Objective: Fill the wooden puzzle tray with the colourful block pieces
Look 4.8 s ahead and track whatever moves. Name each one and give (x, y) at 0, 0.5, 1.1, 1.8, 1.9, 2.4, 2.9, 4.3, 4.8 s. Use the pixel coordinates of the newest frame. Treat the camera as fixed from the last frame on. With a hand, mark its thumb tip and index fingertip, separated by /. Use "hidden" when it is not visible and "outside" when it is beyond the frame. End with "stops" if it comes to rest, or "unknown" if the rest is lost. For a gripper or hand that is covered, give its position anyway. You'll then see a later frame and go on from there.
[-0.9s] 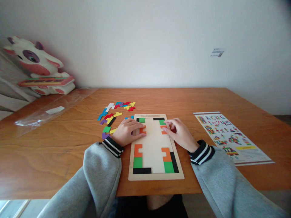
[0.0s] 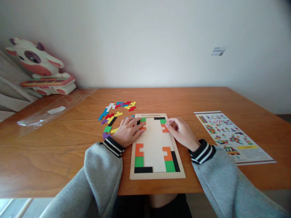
orange U-shaped block: (123, 139) (123, 139) (123, 139) (123, 139) (123, 140) (123, 137) (122, 135) hidden (99, 125)
left hand: (143, 131)/(145, 126) (140, 126)/(141, 121) (116, 135)/(117, 117) (122, 141)/(125, 132) (124, 143)/(127, 135) (124, 138)/(126, 132) (124, 137)/(125, 132) (113, 131)/(116, 126) (118, 135)/(121, 130)
right hand: (166, 124)/(167, 123) (166, 114)/(171, 121) (170, 112)/(173, 120) (169, 113)/(172, 121) (169, 113)/(172, 120) (168, 114)/(170, 120) stops

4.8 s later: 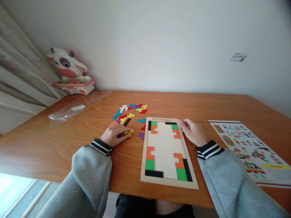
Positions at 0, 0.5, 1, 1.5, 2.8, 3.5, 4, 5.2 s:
yellow T-shaped block: (129, 132) (129, 132) (129, 132) (132, 131) (148, 132) (150, 132) (148, 136) (152, 133)
left hand: (130, 135)/(133, 130) (132, 135)/(133, 132) (133, 136)/(133, 130) (131, 133)/(132, 130) (150, 136)/(151, 136) (148, 135)/(153, 134) (155, 142)/(155, 141) (151, 138)/(152, 137)

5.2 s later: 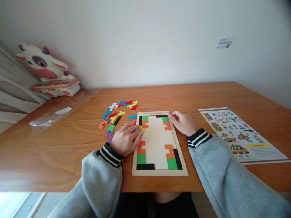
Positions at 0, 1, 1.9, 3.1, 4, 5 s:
orange U-shaped block: (141, 148) (141, 148) (141, 148) (151, 141) (151, 156) (151, 157)
left hand: (141, 134)/(143, 132) (140, 134)/(142, 128) (135, 142)/(147, 138) (142, 148)/(147, 133) (141, 150)/(142, 137) (135, 134)/(137, 130)
right hand: (169, 115)/(171, 120) (168, 115)/(171, 120) (168, 115)/(170, 120) (151, 147)/(147, 139) (155, 164)/(145, 158) (162, 119)/(160, 118)

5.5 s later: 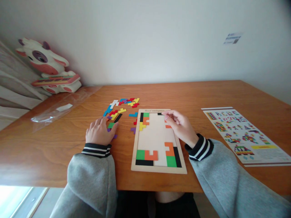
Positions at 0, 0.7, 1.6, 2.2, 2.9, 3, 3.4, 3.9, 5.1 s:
yellow T-shaped block: (122, 110) (122, 110) (127, 113) (127, 113) (165, 155) (167, 159) (162, 160) (159, 164) (158, 163)
left hand: (117, 123)/(108, 118) (119, 122)/(118, 116) (129, 115)/(129, 111) (128, 113)/(128, 112) (160, 158)/(167, 158) (162, 163)/(169, 162) (160, 175)/(164, 168) (161, 182)/(167, 165) (161, 177)/(165, 161)
right hand: (164, 116)/(162, 116) (164, 117)/(162, 116) (164, 116)/(163, 116) (165, 116)/(163, 116) (166, 114)/(164, 114) (166, 114)/(164, 114) (166, 114)/(164, 115) (166, 115)/(163, 115) (162, 128)/(162, 126)

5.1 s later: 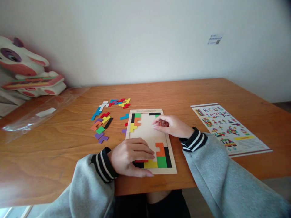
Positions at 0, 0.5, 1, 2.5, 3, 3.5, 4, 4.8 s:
left hand: (153, 178)/(157, 161) (144, 138)/(147, 137) (145, 139)/(148, 138) (133, 125)/(134, 120) (99, 107)/(102, 124) (98, 109)/(98, 102) (109, 117)/(115, 109) (118, 121)/(123, 117)
right hand: (153, 128)/(153, 126) (155, 141)/(154, 134) (158, 154)/(154, 142) (156, 116)/(159, 122) (171, 105)/(167, 115) (169, 107)/(165, 103) (159, 118)/(158, 115) (158, 125)/(163, 122)

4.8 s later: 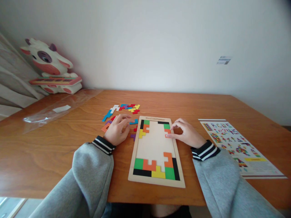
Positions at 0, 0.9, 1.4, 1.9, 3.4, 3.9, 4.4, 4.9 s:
right hand: (167, 135)/(171, 132) (168, 131)/(165, 127) (168, 132)/(166, 127) (165, 135)/(165, 125) (166, 134)/(165, 126) (169, 135)/(168, 128) (168, 136)/(165, 128) (167, 136)/(165, 127)

